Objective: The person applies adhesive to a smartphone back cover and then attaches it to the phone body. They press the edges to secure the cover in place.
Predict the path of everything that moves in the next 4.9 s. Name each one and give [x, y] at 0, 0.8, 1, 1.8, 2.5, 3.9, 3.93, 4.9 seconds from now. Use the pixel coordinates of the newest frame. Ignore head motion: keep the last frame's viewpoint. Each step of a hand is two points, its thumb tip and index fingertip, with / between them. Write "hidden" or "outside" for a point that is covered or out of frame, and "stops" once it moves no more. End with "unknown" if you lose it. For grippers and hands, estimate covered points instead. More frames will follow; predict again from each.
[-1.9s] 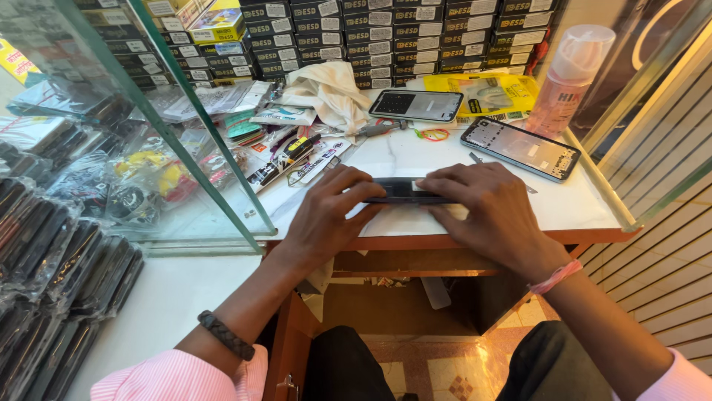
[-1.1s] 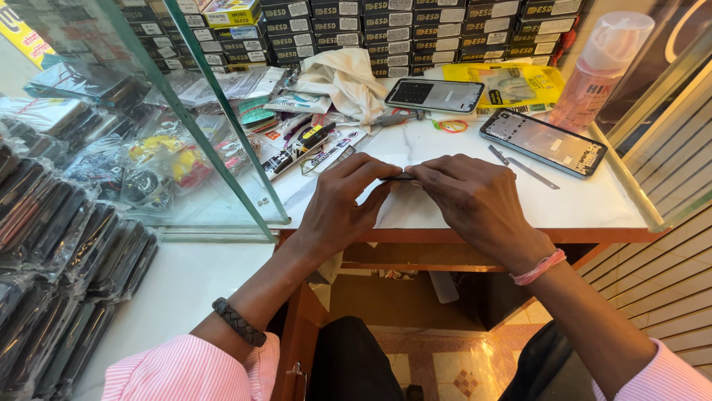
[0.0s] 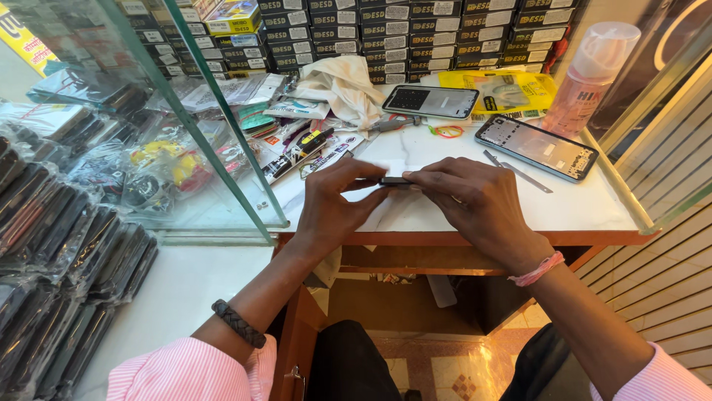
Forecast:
dark blue smartphone with white sticker: [398, 182] [425, 184] [425, 185] [413, 190] [415, 184] [435, 175] stops
left hand: [389, 191]/[387, 166] [384, 200]/[383, 190] [388, 203]/[386, 191] [402, 200]/[406, 186] [417, 200]/[438, 178] [426, 215]/[439, 199] [426, 215]/[437, 199] [420, 216]/[434, 191]
right hand: [419, 192]/[409, 176] [458, 199]/[454, 192] [457, 199]/[453, 193] [437, 203]/[435, 184] [454, 200]/[452, 180] [460, 205]/[458, 185] [461, 205]/[457, 185] [457, 210]/[453, 187]

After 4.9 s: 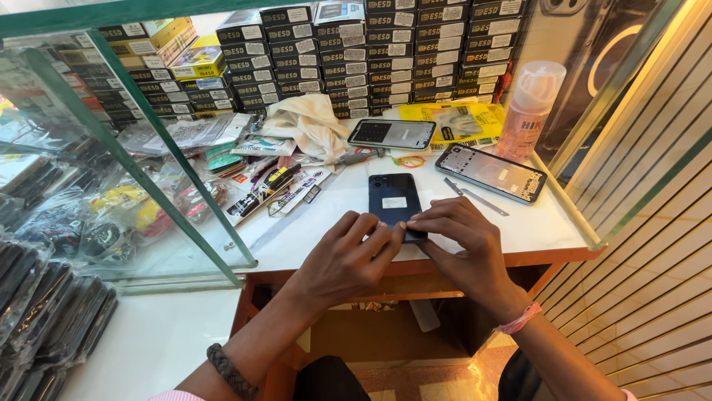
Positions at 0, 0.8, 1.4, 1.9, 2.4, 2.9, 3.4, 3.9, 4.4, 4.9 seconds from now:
left hand: [385, 250]/[396, 225] [371, 223]/[369, 207] [370, 222]/[371, 204] [376, 225]/[373, 213] [367, 219]/[364, 201] [377, 223]/[375, 207] [381, 221]/[386, 205] [382, 220]/[388, 200] [376, 209]/[373, 192] [376, 212]/[376, 187]
right hand: [419, 241]/[412, 221] [404, 212]/[392, 201] [402, 217]/[399, 198] [403, 223]/[398, 211] [407, 220]/[403, 199] [403, 224]/[396, 203] [402, 220]/[396, 202] [410, 218]/[405, 200] [408, 213]/[400, 190] [409, 216]/[401, 185]

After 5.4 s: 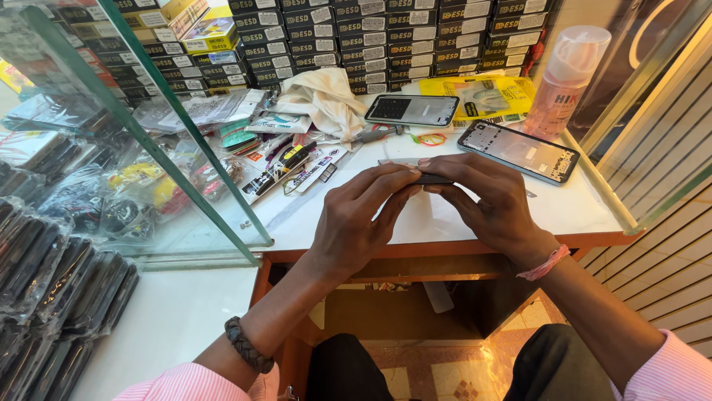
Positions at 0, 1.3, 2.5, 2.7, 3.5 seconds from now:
dark blue smartphone with white sticker: [421, 173] [403, 156] [410, 180] [411, 184] [393, 179]
left hand: [414, 192]/[415, 173] [358, 148]/[348, 131] [386, 202]/[407, 174] [387, 202]/[404, 176] [390, 209]/[408, 188]
right hand: [430, 189]/[424, 160] [440, 171]/[441, 151] [427, 196]/[422, 168] [425, 193]/[417, 172] [439, 170]/[424, 157]

